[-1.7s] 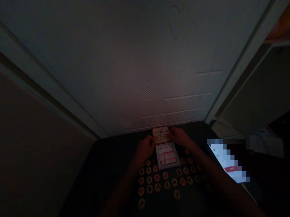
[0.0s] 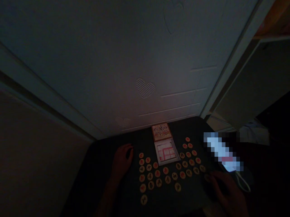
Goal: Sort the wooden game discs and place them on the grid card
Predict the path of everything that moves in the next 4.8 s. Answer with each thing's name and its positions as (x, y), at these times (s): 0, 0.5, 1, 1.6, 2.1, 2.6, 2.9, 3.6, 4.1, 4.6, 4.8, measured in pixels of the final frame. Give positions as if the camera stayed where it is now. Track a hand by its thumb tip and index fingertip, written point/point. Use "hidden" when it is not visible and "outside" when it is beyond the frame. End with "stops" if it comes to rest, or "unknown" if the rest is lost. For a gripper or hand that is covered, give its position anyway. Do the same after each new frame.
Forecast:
wooden disc with dark character: (182, 156) (181, 153) (181, 150) (170, 137) (168, 140) (162, 137) (157, 141) (159, 143) (158, 144) stops
left hand: (132, 150)/(133, 147) (131, 150)/(133, 149) (130, 150)/(132, 148) (131, 150)/(132, 149) (155, 142)/(156, 140) (163, 138)/(161, 137) (157, 141)/(158, 140) (160, 143)/(160, 143) (158, 143)/(158, 142) (156, 153)/(157, 145) (156, 154)/(157, 146)
right hand: (212, 180)/(211, 174) (183, 157)/(181, 159) (181, 151)/(179, 151) (169, 139)/(166, 136) (167, 143)/(166, 138) (172, 139)/(169, 135) (173, 138)/(170, 138) (173, 139)/(171, 138) (173, 139)/(170, 139) (167, 147)/(164, 147) (162, 148)/(160, 148)

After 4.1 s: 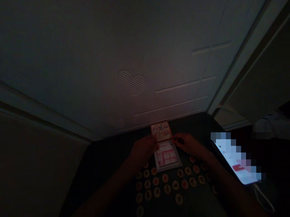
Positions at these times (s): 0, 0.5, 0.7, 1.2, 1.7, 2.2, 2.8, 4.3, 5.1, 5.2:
wooden disc with dark character: (175, 185) (175, 185) (175, 185) (175, 185) (175, 185) (175, 185) (175, 185) (175, 186) (161, 155) (159, 154)
left hand: (157, 146)/(157, 144) (155, 158)/(155, 149) (154, 159)/(155, 150) (155, 158)/(157, 147) (144, 152)/(145, 147) (132, 150)/(133, 148) stops
right hand: (173, 142)/(171, 141) (166, 151)/(163, 151) (162, 151)/(159, 151) (160, 149)/(155, 147) (167, 152)/(162, 149) (219, 183)/(218, 176) (217, 197)/(219, 188) (178, 188)/(175, 190) (160, 157)/(160, 155) (158, 156)/(158, 154)

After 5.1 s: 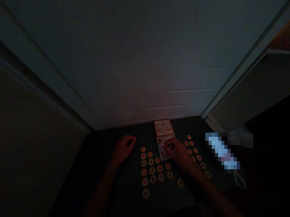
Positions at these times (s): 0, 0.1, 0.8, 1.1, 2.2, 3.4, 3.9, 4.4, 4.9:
wooden disc with dark character: (166, 145) (163, 145) (161, 145) stops
wooden disc with dark character: (146, 193) (146, 193) (146, 193) (146, 193) (146, 193) (146, 193) (146, 193) (147, 195) (152, 181)
left hand: (136, 140)/(136, 140) (136, 140)/(136, 140) (136, 140)/(136, 140) (136, 140)/(136, 140) (136, 140)/(136, 140) (137, 142)/(138, 141) (145, 197)/(145, 191) (146, 202)/(147, 196) (150, 185)/(154, 175)
right hand: (166, 147)/(165, 146) (163, 146)/(162, 145) (162, 149)/(161, 147) (164, 150)/(161, 146) (162, 149)/(160, 146) (211, 169)/(209, 165) stops

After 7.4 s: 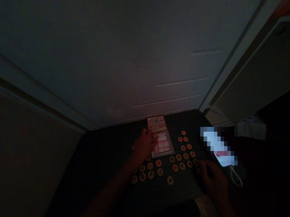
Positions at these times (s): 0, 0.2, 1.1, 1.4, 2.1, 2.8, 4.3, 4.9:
left hand: (156, 139)/(153, 136) (156, 139)/(153, 136) (131, 139)/(130, 139) (129, 144)/(129, 143) stops
right hand: (201, 165)/(200, 165) (201, 165)/(200, 164) (201, 165)/(200, 163) (201, 165)/(200, 163) (202, 166)/(202, 164) (174, 189)/(170, 182) (190, 150)/(190, 142) (158, 179)/(151, 173)

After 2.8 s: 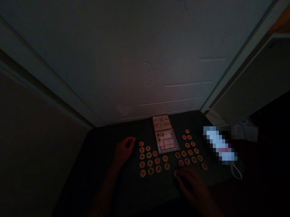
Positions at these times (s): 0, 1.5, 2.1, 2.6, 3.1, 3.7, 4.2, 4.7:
wooden disc with dark character: (167, 166) (167, 166) (167, 167) (167, 167) (171, 153) (163, 141) (160, 144) (159, 144)
left hand: (135, 140)/(135, 140) (135, 140)/(135, 140) (135, 140)/(135, 140) (135, 140)/(135, 140) (135, 140)/(135, 140) (138, 141)/(138, 140) (156, 142)/(158, 140) (157, 143)/(159, 143)
right hand: (181, 181)/(177, 175) (196, 145)/(195, 138) (167, 172)/(160, 166) (169, 170)/(167, 170) (172, 156)/(169, 153) (164, 144)/(162, 141) (163, 146)/(162, 145) (161, 146)/(160, 146)

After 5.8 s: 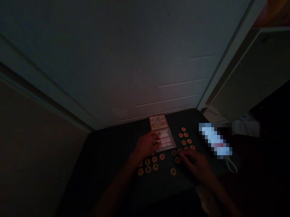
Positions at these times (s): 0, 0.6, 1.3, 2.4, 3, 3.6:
wooden disc with dark character: (147, 162) (147, 162) (147, 162) (146, 154) (161, 135) (162, 129)
left hand: (159, 144)/(160, 141) (150, 140)/(151, 140) (147, 163)/(148, 162) (150, 155)/(149, 152) (164, 137)/(163, 134) (166, 134)/(164, 133)
right hand: (182, 156)/(180, 157) (182, 161)/(179, 161) (181, 162)/(179, 161) (183, 161)/(179, 161) (187, 161)/(184, 155) (186, 160)/(183, 160)

